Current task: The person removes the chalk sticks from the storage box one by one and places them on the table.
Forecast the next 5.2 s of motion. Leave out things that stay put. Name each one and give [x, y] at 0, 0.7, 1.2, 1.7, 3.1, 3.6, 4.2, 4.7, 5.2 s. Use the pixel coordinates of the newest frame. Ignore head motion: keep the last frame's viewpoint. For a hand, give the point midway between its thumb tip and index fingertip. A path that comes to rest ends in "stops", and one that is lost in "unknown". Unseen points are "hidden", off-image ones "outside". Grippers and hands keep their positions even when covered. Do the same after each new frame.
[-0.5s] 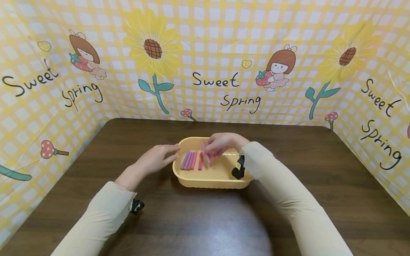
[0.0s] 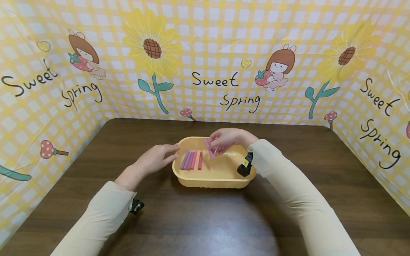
light purple chalk stick: [209, 149] [218, 146] [227, 147] [237, 147] [260, 152] [265, 158] [267, 162] stops
right hand: [202, 147] [211, 145] [219, 146] [230, 147] [252, 152] [258, 157] [260, 161] stops

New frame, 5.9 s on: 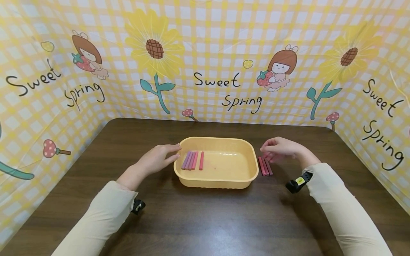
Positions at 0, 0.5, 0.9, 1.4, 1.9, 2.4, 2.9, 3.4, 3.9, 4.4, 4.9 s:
right hand: [254, 151] [240, 142] [228, 142] [216, 144] [208, 146] [201, 149] [199, 153] [198, 159] stops

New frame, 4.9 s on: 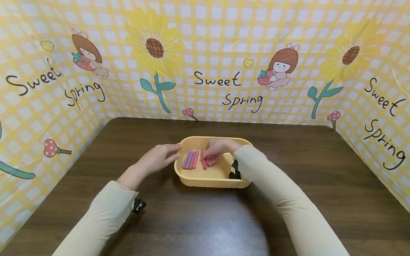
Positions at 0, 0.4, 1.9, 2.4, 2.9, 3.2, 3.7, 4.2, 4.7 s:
deep pink chalk stick: [204, 159] [205, 154] [221, 145] [230, 146] [240, 147] [243, 148] [251, 148] [260, 150] [269, 153]
right hand: [197, 159] [198, 153] [215, 145] [223, 146] [232, 147] [236, 148] [243, 148] [252, 149] [259, 152]

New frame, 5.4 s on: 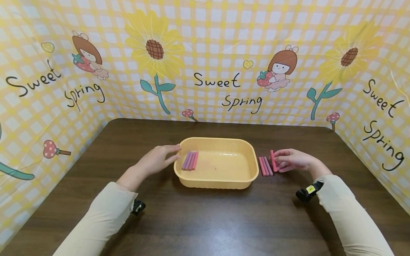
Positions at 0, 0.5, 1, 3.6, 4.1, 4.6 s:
right hand: [265, 158] [264, 162] [264, 159] [199, 149] [195, 154] [193, 157]

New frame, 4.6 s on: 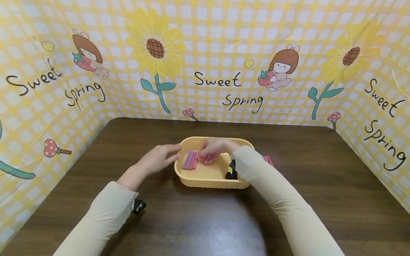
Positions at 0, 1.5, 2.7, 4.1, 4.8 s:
bright pink chalk stick: [195, 160] [198, 160] [208, 149] [231, 145] [244, 146]
right hand: [193, 157] [191, 159] [202, 147] [224, 144] [237, 146]

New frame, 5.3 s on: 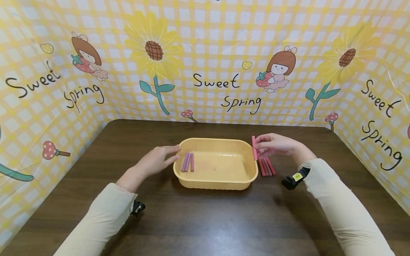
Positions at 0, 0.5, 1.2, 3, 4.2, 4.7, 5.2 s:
bright pink chalk stick: [254, 148] [265, 150] [275, 157] [274, 166] [274, 166] hidden hidden
right hand: [246, 147] [257, 149] [267, 155] [263, 155] [228, 147] [215, 148] [205, 149]

